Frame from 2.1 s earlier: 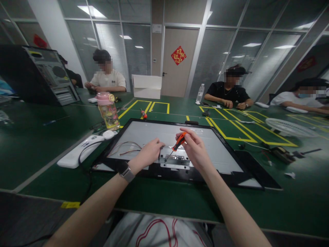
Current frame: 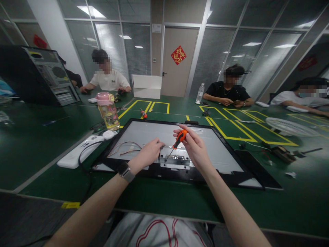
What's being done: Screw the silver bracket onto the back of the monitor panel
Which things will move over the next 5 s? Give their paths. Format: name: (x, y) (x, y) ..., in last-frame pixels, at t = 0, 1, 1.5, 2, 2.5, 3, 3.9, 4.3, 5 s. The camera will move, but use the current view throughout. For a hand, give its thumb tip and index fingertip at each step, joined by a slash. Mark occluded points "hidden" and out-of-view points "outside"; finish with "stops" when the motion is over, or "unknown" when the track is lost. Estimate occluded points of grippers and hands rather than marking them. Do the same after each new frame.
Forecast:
right hand: (186, 133)/(180, 127) (185, 135)/(181, 130) (183, 137)/(185, 135) (186, 135)/(183, 132) (187, 133)/(182, 129) stops

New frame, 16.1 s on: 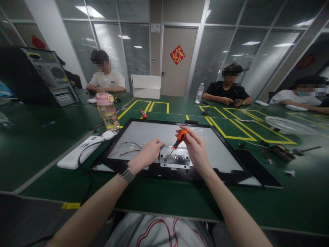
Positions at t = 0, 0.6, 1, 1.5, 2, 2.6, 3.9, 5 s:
orange and black screwdriver: (176, 144) (177, 145) (178, 146) (176, 144) (177, 143) (177, 144) (189, 142) (187, 144)
right hand: (186, 134)/(181, 128) (187, 133)/(183, 129) (183, 137)/(182, 134) (184, 135)/(180, 127) (186, 135)/(180, 126) (187, 133)/(182, 128) (188, 133)/(189, 124) (187, 134)/(186, 131)

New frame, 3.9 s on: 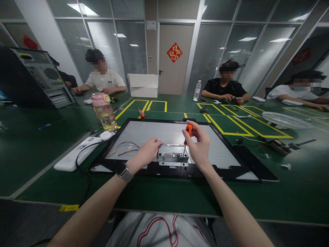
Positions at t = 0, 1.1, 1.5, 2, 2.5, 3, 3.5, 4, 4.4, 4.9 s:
orange and black screwdriver: (187, 140) (185, 142) (185, 143) (192, 146) (192, 144) (192, 144) (190, 143) (189, 142) stops
right hand: (185, 131)/(186, 122) (185, 132)/(183, 129) (191, 130)/(186, 130) (200, 126)/(203, 139) (197, 126)/(196, 139) (204, 123)/(191, 135) (201, 121)/(191, 136) (200, 123)/(189, 135) (197, 123)/(191, 134) (194, 124)/(189, 135)

